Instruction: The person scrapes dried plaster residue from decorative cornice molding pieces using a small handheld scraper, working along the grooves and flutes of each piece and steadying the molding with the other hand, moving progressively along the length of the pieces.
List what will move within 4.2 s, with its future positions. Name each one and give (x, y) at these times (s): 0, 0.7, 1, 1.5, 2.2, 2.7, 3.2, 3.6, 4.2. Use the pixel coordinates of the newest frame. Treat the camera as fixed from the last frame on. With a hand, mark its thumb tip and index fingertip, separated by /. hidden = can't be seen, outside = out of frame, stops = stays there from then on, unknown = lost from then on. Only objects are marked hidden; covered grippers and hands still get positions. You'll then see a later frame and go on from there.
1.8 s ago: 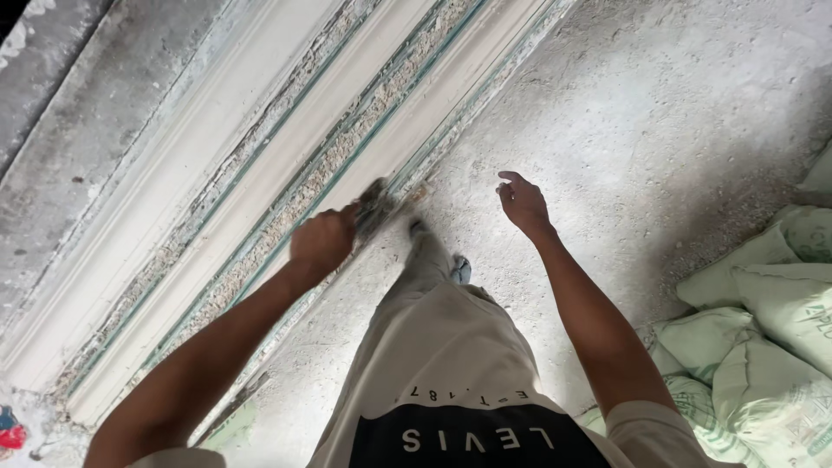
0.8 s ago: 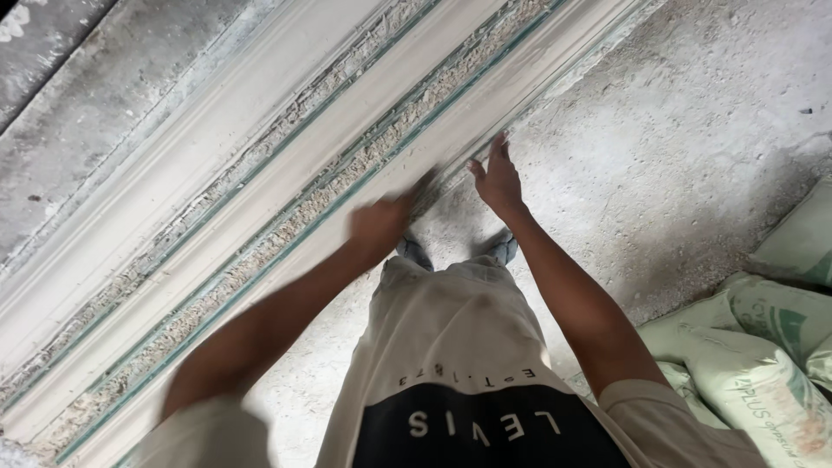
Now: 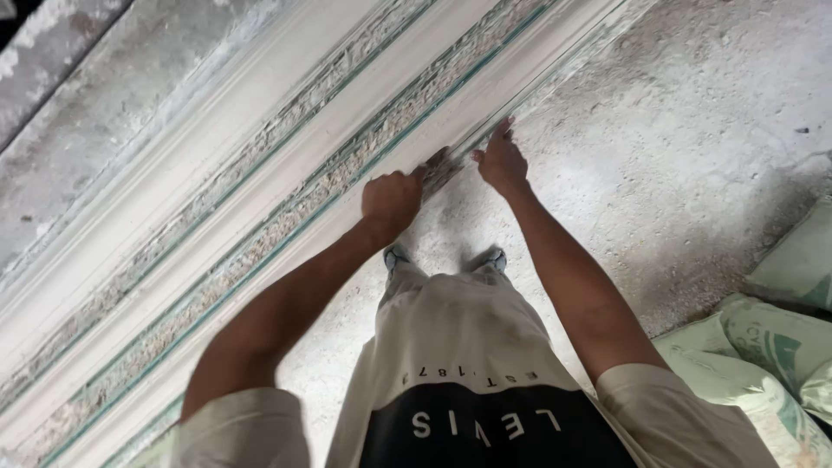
small handheld scraper: (428, 169) (457, 143) (396, 194) (432, 162) (470, 134) (511, 91) (486, 122) (485, 121) (508, 103)
left hand: (412, 183)/(417, 169) (442, 155)/(448, 145) (385, 211)/(392, 192) (419, 182)/(425, 163) (448, 158)/(460, 136) (493, 107)/(487, 111) (467, 142)/(482, 120) (471, 143)/(478, 122) (493, 127)/(499, 109)
right hand: (467, 147)/(515, 103) (463, 157)/(510, 115) (461, 156)/(505, 113) (497, 151)/(503, 119) (552, 72)/(591, 26) (546, 75)/(589, 33) (551, 76)/(574, 42) (564, 85)/(570, 51) (571, 85)/(569, 51)

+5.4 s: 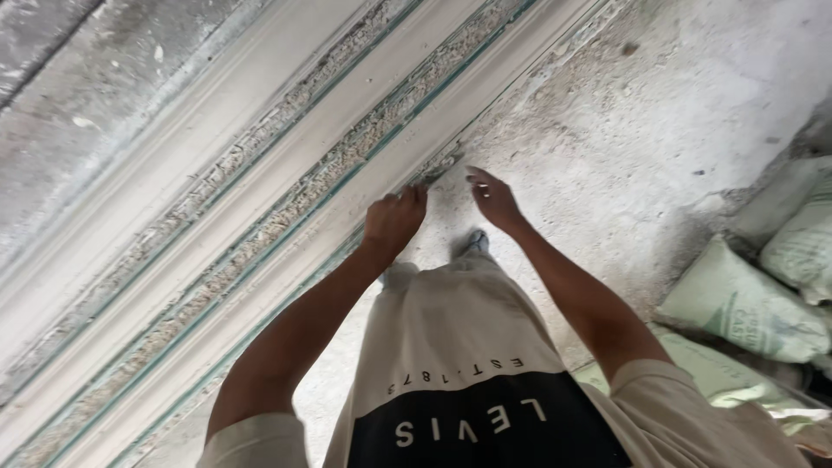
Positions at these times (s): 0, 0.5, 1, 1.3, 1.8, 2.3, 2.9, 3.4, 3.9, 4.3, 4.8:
small handheld scraper: (425, 183) (425, 178) (416, 183) (436, 166) (433, 170) (422, 177) (437, 169) (467, 146) (452, 168) (446, 157) (430, 179)
left hand: (406, 209)/(412, 191) (410, 204)/(414, 185) (398, 208)/(401, 191) (419, 193)/(417, 175) (424, 191)/(424, 170) (415, 199)/(422, 184) (436, 192)/(441, 177) (455, 174)/(458, 166) (456, 183)/(457, 167) (449, 179)/(450, 163) (432, 200)/(434, 187)
right hand: (467, 181)/(462, 159) (457, 184)/(456, 181) (474, 139)/(489, 93) (456, 138)/(492, 67) (463, 140)/(492, 71) (465, 148)/(496, 77) (468, 149)/(501, 76) (471, 145)/(502, 75) (522, 118)/(532, 87) (582, 88)/(586, 66) (615, 62)/(611, 68)

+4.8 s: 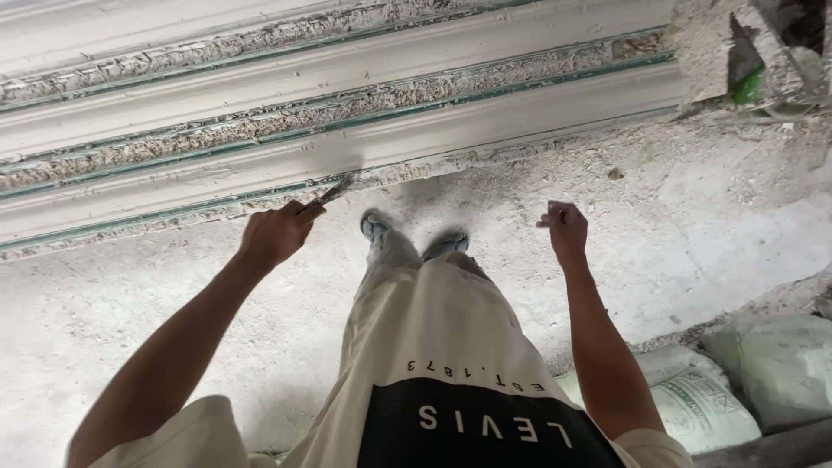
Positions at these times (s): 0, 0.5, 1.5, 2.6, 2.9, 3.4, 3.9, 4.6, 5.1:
small handheld scraper: (329, 195) (344, 196) (391, 176) (397, 175) (412, 175) (425, 169) (458, 164) (457, 159) (540, 152)
left hand: (318, 214)/(329, 204) (337, 217)/(344, 207) (377, 199)/(388, 188) (378, 197)/(389, 187) (393, 195)/(405, 185) (408, 188)/(422, 179) (429, 183)/(443, 172) (441, 172)/(451, 167) (529, 167)/(536, 159)
right hand: (547, 193)/(545, 195) (519, 207)/(515, 200) (509, 210)/(504, 205) (510, 217)/(505, 211) (508, 213)/(504, 206) (511, 187)/(532, 162) (492, 173)/(525, 134) (511, 185)/(525, 159) (571, 226)/(578, 212)

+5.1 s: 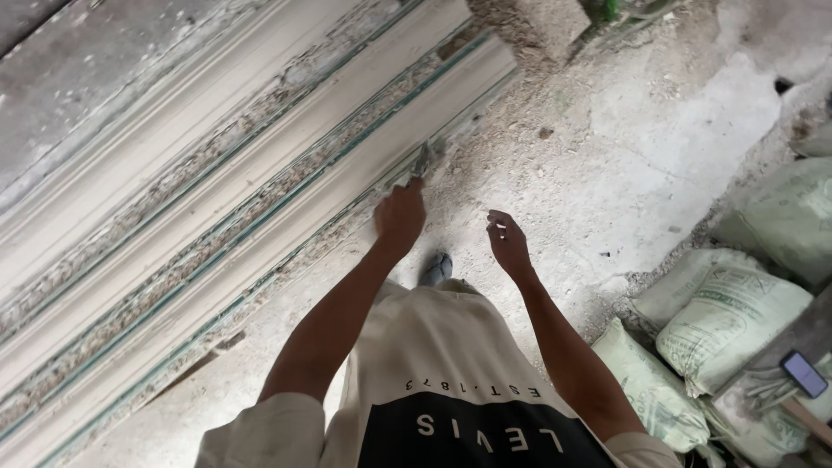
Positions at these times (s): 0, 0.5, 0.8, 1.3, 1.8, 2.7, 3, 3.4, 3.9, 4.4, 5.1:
small handheld scraper: (419, 168) (489, 116) (527, 101) (525, 144) (362, 209) (377, 197) (384, 212) (378, 193) (369, 197) (381, 199) (383, 210)
left hand: (415, 185)/(420, 174) (495, 130)/(491, 122) (533, 114)/(530, 110) (523, 163)/(531, 125) (343, 234)/(348, 209) (360, 215)/(363, 199) (375, 233)/(383, 211) (365, 220)/(369, 196) (355, 215)/(365, 198) (365, 229)/(370, 205) (368, 240)/(372, 212)
right hand: (484, 212)/(485, 198) (528, 250)/(528, 237) (528, 273)/(529, 259) (496, 269)/(493, 262) (429, 209)/(440, 195) (404, 199)/(420, 164) (404, 200)/(420, 169) (423, 202)/(439, 170) (420, 162)/(456, 122) (420, 161)/(459, 123) (426, 168)/(465, 134)

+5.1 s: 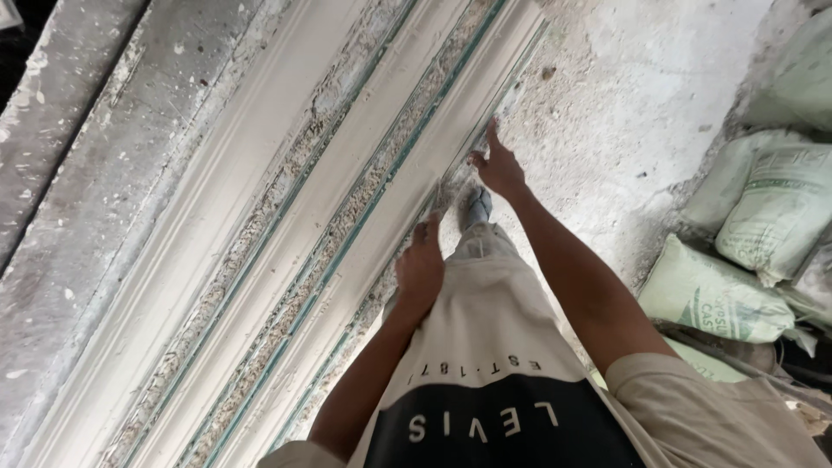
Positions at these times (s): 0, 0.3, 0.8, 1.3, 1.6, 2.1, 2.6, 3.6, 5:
small handheld scraper: (434, 208) (429, 196) (432, 175) (429, 185) (438, 186) (437, 181) (429, 186) (496, 89) (451, 170)
left hand: (429, 242)/(425, 213) (424, 225)/(417, 203) (418, 195)/(420, 182) (420, 222)/(419, 200) (428, 223)/(427, 199) (432, 214)/(427, 188) (413, 223)/(422, 194) (485, 123)/(484, 103) (442, 195)/(449, 167)
right hand: (463, 152)/(493, 104) (461, 150)/(491, 101) (460, 154)/(489, 104) (461, 154)/(491, 104) (463, 155)/(490, 105) (462, 158)/(488, 109) (487, 140)/(492, 107) (501, 63)/(497, 63) (528, 20)/(508, 31)

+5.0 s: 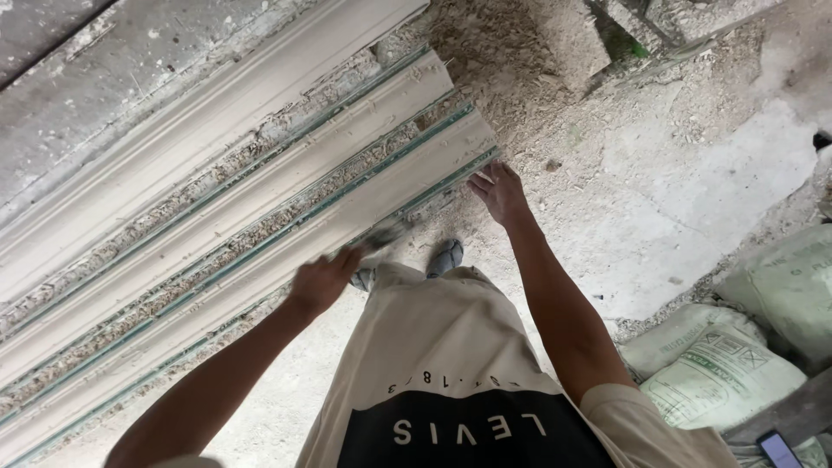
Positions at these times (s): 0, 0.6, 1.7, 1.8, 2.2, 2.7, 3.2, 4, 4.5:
small handheld scraper: (369, 243) (410, 222) (351, 297) (315, 305) (253, 364) outside outside outside outside
left hand: (351, 262)/(367, 240) (394, 252)/(399, 223) (364, 301)/(347, 283) (333, 324)/(312, 314) (272, 374)/(258, 371) outside outside outside outside
right hand: (493, 143)/(479, 141) (526, 145)/(484, 140) (480, 160)/(457, 161) (441, 210)/(439, 208) (359, 301)/(361, 295) (235, 418)/(248, 408) outside outside outside

